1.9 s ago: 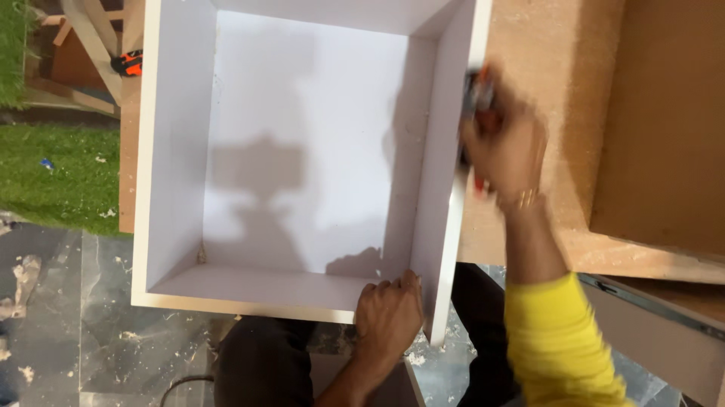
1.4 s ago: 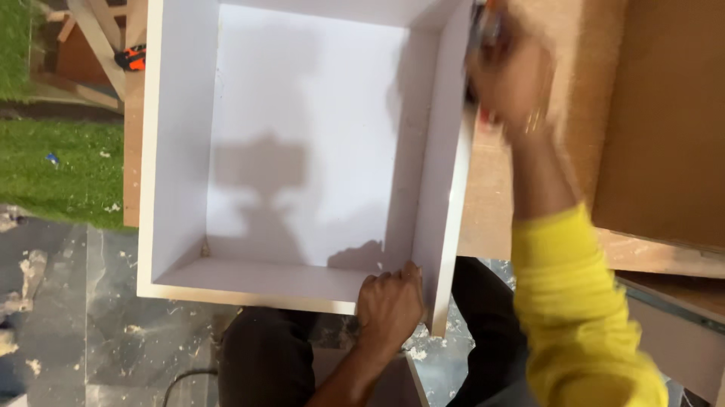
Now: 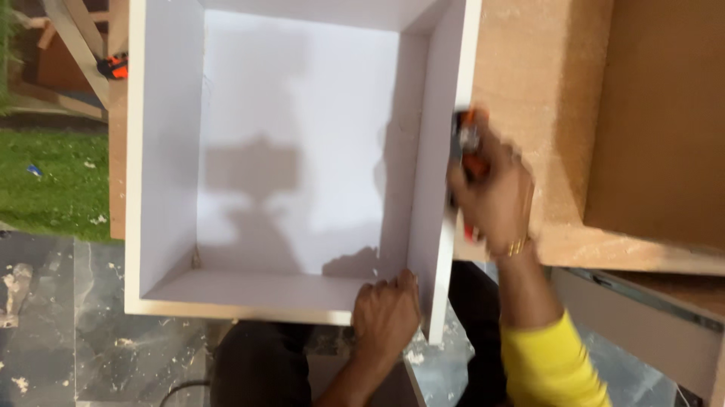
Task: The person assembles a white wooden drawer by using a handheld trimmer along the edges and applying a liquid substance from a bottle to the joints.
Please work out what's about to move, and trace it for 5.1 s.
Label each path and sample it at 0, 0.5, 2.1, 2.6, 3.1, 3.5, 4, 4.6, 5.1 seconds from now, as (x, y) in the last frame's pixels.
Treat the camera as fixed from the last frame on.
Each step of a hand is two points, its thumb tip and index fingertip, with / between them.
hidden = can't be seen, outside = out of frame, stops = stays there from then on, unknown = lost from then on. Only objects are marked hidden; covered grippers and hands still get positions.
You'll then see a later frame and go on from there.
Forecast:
black and orange hand plane trimmer: (468, 167) (474, 16) hidden (474, 126) outside (479, 4) (469, 134) outside outside
right hand: (457, 164)/(482, 112) outside unknown

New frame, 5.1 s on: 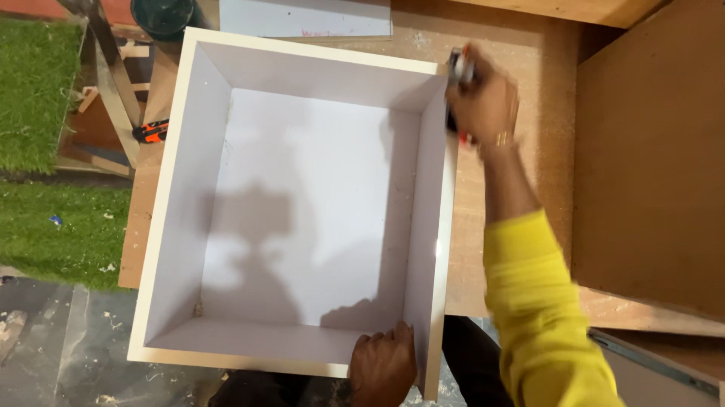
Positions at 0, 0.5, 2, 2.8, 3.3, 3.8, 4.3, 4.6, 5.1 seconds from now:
black and orange hand plane trimmer: (461, 90) (456, 201) (462, 152) (456, 174) (459, 112) (467, 47) (457, 176) (474, 39) (465, 162)
right hand: (457, 92)/(469, 53) (447, 189)/(466, 141) (456, 143)/(472, 98) (446, 165)/(463, 120) (453, 120)/(465, 75) (458, 49)/(472, 16) (450, 164)/(468, 120) (464, 38)/(478, 2) (456, 156)/(477, 112)

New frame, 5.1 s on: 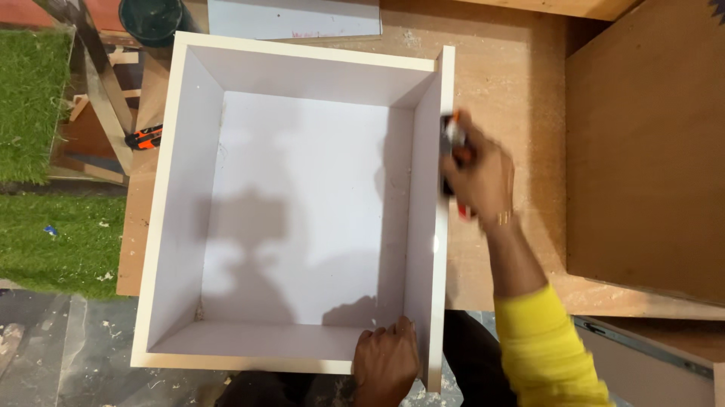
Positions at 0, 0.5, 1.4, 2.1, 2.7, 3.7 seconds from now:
black and orange hand plane trimmer: (457, 158) (456, 110) (451, 241) outside outside (441, 356)
left hand: (410, 330)/(403, 337) (413, 327)/(405, 336) (411, 320)/(413, 306) (441, 367)/(409, 293) (418, 318)/(413, 301) (407, 334)/(420, 305)
right hand: (448, 152)/(467, 108) (449, 115)/(461, 75) (439, 242)/(460, 202) outside/(510, 401) outside/(459, 394) (433, 355)/(453, 317)

